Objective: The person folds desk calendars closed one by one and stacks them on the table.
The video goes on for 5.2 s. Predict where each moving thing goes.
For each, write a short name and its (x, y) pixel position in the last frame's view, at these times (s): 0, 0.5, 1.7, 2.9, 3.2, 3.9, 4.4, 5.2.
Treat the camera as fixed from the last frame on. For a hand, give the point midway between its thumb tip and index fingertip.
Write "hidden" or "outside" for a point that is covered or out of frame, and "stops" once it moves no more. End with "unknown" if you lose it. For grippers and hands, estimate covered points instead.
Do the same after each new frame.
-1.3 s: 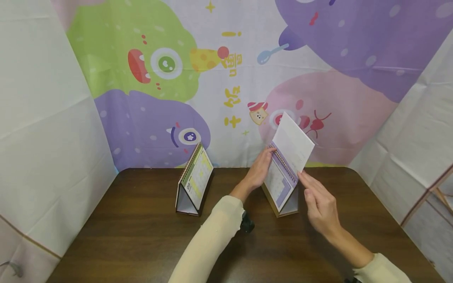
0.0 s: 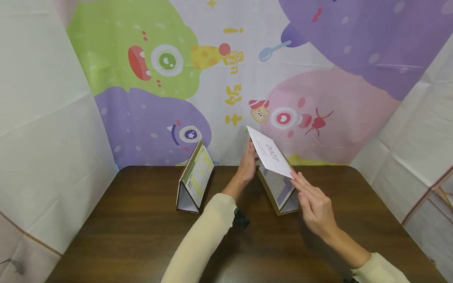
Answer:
left hand: (250, 138) (240, 134) (233, 146) (242, 160) (245, 158) (258, 152) (261, 151) (256, 154)

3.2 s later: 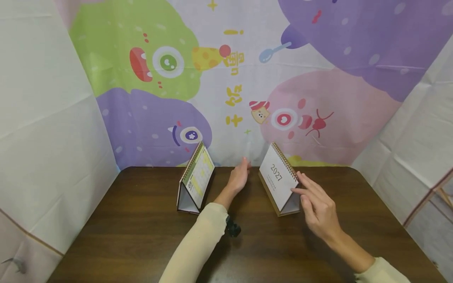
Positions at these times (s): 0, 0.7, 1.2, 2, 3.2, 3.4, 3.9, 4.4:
left hand: (245, 159) (259, 153) (262, 152) (257, 155) (256, 155) (256, 155) (253, 156) (251, 158)
right hand: (291, 189) (291, 187) (292, 186) (297, 182) (297, 182) (297, 182) (298, 177) (297, 175)

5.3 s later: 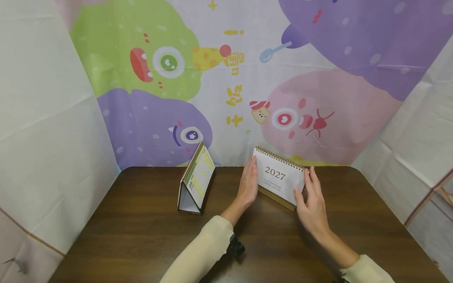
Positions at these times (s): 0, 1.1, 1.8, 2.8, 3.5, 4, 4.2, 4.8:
left hand: (251, 160) (248, 165) (246, 162) (244, 168) (244, 165) (245, 166) (245, 166) (242, 168)
right hand: (295, 176) (295, 167) (290, 174) (290, 170) (298, 165) (297, 165) stops

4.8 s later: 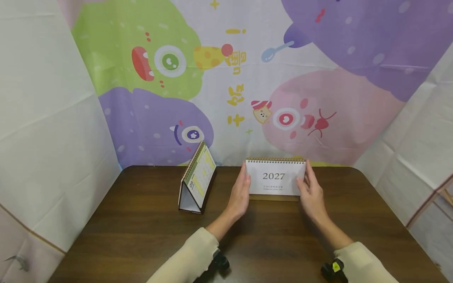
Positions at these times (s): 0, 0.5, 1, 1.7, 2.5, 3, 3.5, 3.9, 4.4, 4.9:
white 2027 desk calendar with tan base: (274, 179) (269, 181) (264, 181) (255, 182) stops
left hand: (243, 167) (238, 169) (234, 169) (225, 170) (220, 169) (220, 170) (221, 171) (220, 169) stops
right hand: (296, 167) (291, 168) (286, 169) (278, 170) (277, 170) (276, 171) (275, 173) (276, 172) (278, 171) (279, 170)

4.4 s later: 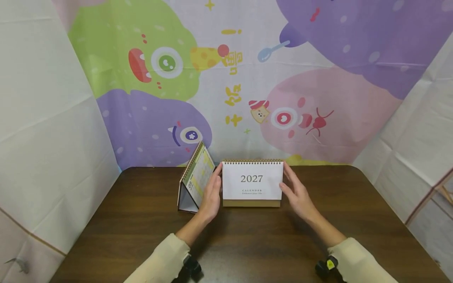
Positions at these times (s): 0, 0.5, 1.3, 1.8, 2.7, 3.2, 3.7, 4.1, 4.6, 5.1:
white 2027 desk calendar with tan base: (252, 183) (253, 184) (253, 186) (253, 192) (254, 204) (253, 207) (255, 210) stops
left hand: (219, 168) (219, 166) (224, 172) (224, 176) (224, 183) (225, 186) (225, 188) (226, 189) (230, 193) (231, 184)
right hand: (276, 170) (278, 170) (276, 173) (275, 176) (270, 183) (268, 186) (265, 190) (264, 192) (266, 192) (260, 188)

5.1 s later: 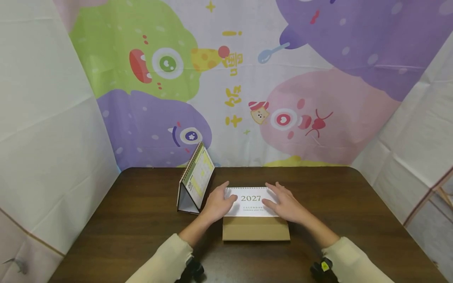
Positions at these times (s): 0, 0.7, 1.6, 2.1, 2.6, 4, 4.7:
left hand: (230, 185) (241, 194) (245, 206) (245, 209) (245, 210) (243, 206) (227, 190)
right hand: (260, 189) (252, 194) (250, 203) (248, 204) (247, 205) (249, 204) (265, 187)

